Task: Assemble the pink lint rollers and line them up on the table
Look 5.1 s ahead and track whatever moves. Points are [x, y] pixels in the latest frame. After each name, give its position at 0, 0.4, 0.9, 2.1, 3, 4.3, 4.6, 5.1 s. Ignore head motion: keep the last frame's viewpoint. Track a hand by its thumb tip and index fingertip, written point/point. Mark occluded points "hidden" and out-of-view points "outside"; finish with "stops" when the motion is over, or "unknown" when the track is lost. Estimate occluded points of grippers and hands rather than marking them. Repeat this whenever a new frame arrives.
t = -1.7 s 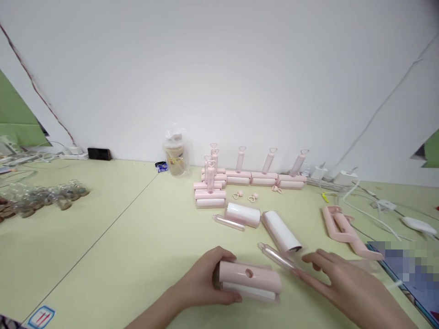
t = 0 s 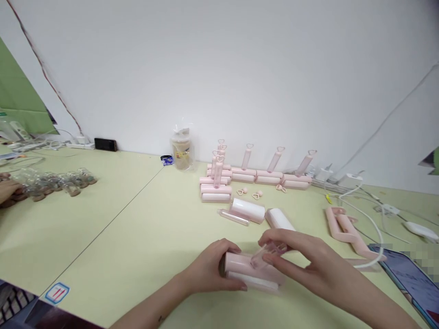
pink loop handle cap: [257, 195] [257, 195] [257, 195] [257, 195] [276, 192] [271, 234] [273, 236] [274, 239]
left hand: [244, 294]/[240, 256] [243, 293]/[239, 255] [244, 293]/[240, 257] [239, 292]/[237, 257] [231, 241]/[237, 217] [282, 231]/[275, 246] [283, 235]/[277, 253] [283, 241]/[270, 253]
right hand: [266, 254]/[261, 248] [261, 238]/[276, 246] [257, 230]/[270, 248] [271, 232]/[250, 247] [272, 191]/[263, 196] [270, 239]/[260, 233] [271, 240]/[257, 233] [266, 242]/[256, 235]

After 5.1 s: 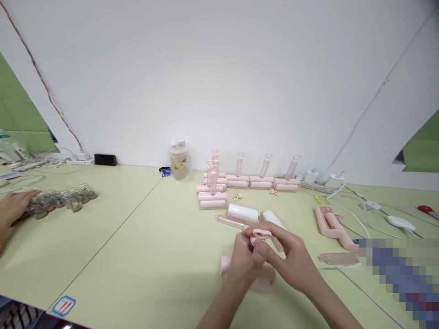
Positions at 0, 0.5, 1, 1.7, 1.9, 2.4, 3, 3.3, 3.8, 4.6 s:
pink lint roller head: [248, 271] [247, 270] [248, 270] [241, 271] [202, 247] [201, 216] [214, 210] stops
translucent pink handle: [257, 251] [255, 248] [255, 248] [239, 250] [197, 228] [198, 198] [213, 192] stops
pink loop handle cap: [261, 235] [261, 233] [260, 229] [242, 231] [194, 210] [197, 184] [213, 178] stops
white lint roll: [243, 213] [243, 213] [243, 213] [243, 213] [243, 213] [240, 215] [258, 240] [260, 240] [262, 233] [283, 231]
translucent pink roller cover: [241, 219] [241, 219] [241, 219] [241, 219] [241, 219] [239, 221] [258, 248] [260, 248] [257, 222] [241, 219]
translucent pink handle: [230, 222] [230, 222] [230, 222] [230, 222] [230, 222] [229, 224] [244, 252] stops
left hand: [267, 236]/[261, 249] [272, 235]/[260, 243] [272, 235]/[266, 239] [231, 290]/[234, 261] [193, 255]/[199, 242] [194, 219]/[196, 209] [226, 226]/[221, 206] [252, 247]/[247, 221] [272, 253]/[291, 255] [236, 221]/[233, 201]
right hand: [255, 238]/[247, 233] [254, 235]/[238, 238] [253, 233]/[239, 236] [286, 219]/[278, 218] [278, 224]/[269, 228] [231, 224]/[230, 209] [264, 232]/[258, 233] [272, 228]/[267, 229] [270, 225]/[258, 235] [284, 216]/[269, 215]

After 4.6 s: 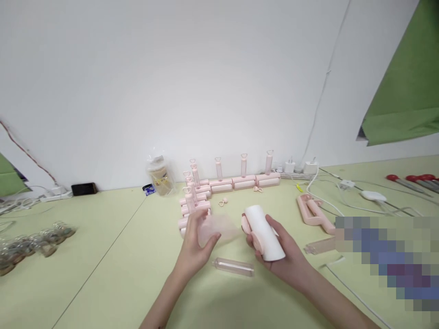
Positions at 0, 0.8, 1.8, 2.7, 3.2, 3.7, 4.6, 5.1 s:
white lint roll: [264, 233] [241, 267] [243, 285] [226, 281] [229, 294] [233, 292] [241, 266] [225, 273]
translucent pink roller cover: [219, 229] hidden [226, 244] stops
left hand: [216, 232]/[210, 212] [239, 239]/[241, 234] [242, 272]/[248, 280] outside unknown
right hand: [261, 217]/[249, 218] [241, 246]/[227, 270] [234, 268]/[244, 277] [234, 257]/[226, 252] [233, 267]/[220, 275] [235, 275]/[221, 277] [247, 307]/[242, 234] [243, 263]/[238, 225]

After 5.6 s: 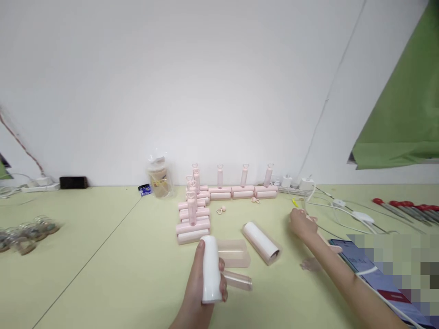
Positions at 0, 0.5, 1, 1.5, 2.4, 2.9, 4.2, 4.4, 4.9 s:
white lint roll: [211, 269] [213, 255] [235, 274] [238, 279] [231, 321] [224, 318] [227, 255] [227, 263] [227, 265]
translucent pink roller cover: [231, 253] [231, 253] [231, 253] [231, 253] [231, 253] [231, 253] [231, 253] [223, 270] [223, 272]
pink roller frame: [286, 239] [272, 254] [251, 276] [251, 278] [248, 319] [240, 316] [224, 243] [224, 251] [225, 254]
translucent pink handle: [235, 280] [235, 280] [235, 280] [235, 280] [235, 280] [235, 280] [235, 280] [235, 280] [234, 293]
left hand: [204, 240]/[219, 260] [203, 233]/[214, 236] [223, 245]/[225, 245] [241, 253]/[225, 242] outside/[246, 307] outside/[244, 293] [218, 270]/[208, 231] [218, 269]/[211, 232] [219, 273]/[212, 237]

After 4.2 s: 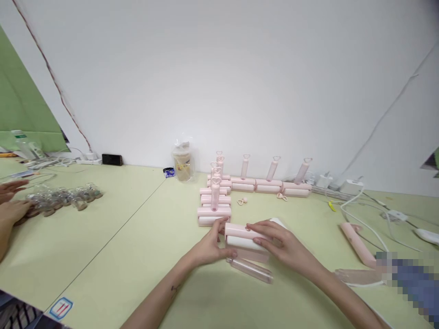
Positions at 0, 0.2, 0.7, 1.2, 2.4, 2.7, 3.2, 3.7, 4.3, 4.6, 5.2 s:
white lint roll: [247, 244] [246, 252] [246, 254] [260, 280] [255, 280] [256, 280] [251, 281] [254, 289] [255, 285] [254, 286] [252, 280]
translucent pink roller cover: [248, 253] [247, 257] [246, 259] [259, 285] [254, 283] [255, 285] [253, 289] [254, 300] [256, 291] [254, 292] [254, 288]
pink roller frame: [247, 232] [246, 240] [247, 243] [261, 266] [254, 266] [254, 266] [252, 267] [254, 276] [255, 272] [254, 272] [251, 268]
translucent pink handle: [250, 269] [250, 269] [254, 281] [281, 238] [265, 249] [268, 252] [257, 253] [262, 256] [260, 249] stops
pink loop handle cap: [242, 201] [242, 201] [242, 201] [242, 201] [242, 201] [242, 201] [242, 202] [256, 195] [265, 232] stops
left hand: [237, 256]/[228, 218] [237, 255]/[231, 219] [238, 259]/[232, 225] [246, 289]/[247, 256] [247, 291]/[249, 259] [246, 290]/[248, 258] [236, 296]/[241, 252] [279, 274]/[265, 238] [275, 252]/[266, 253] [276, 256]/[263, 255] [283, 253]/[268, 257]
right hand: [254, 239]/[244, 229] [254, 245]/[244, 237] [268, 288]/[263, 282] [286, 232]/[280, 228] [256, 238]/[265, 254] [251, 239]/[262, 258] [238, 195]/[237, 190] [250, 196]/[246, 197] [264, 236]/[256, 238] [260, 239]/[251, 238] [260, 243]/[251, 242]

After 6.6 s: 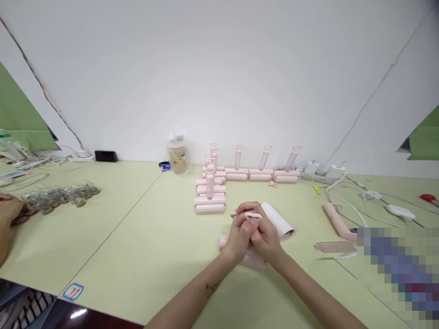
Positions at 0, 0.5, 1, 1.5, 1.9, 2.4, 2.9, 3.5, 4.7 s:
white lint roll: [246, 258] [214, 230] [213, 222] stops
translucent pink roller cover: [247, 262] [214, 234] [213, 225] stops
pink roller frame: [244, 248] [214, 220] [213, 212] stops
translucent pink handle: [250, 231] [211, 208] [211, 201] stops
pink loop handle cap: [252, 216] [210, 194] [211, 187] stops
white lint roll: [278, 220] [278, 221] [274, 222] [261, 240] [267, 250] [290, 225] [298, 245] [273, 256] [250, 245]
translucent pink roller cover: [277, 228] [273, 226] [268, 226] [257, 241] [252, 243] [255, 234] [252, 234] [248, 224] [248, 224]
left hand: [259, 216]/[255, 227] [225, 196]/[216, 213] [214, 202]/[205, 190] [247, 224]/[236, 215] [254, 228]/[242, 221] [249, 237]/[235, 208] [251, 241]/[245, 217] [260, 233]/[260, 238] [247, 228]/[245, 219]
right hand: [246, 225]/[237, 225] [277, 210]/[271, 203] [277, 221]/[275, 205] [259, 230]/[250, 239] [256, 228]/[247, 237] [282, 210]/[273, 210] [288, 222]/[268, 223] [268, 233]/[254, 227] [281, 230]/[267, 226]

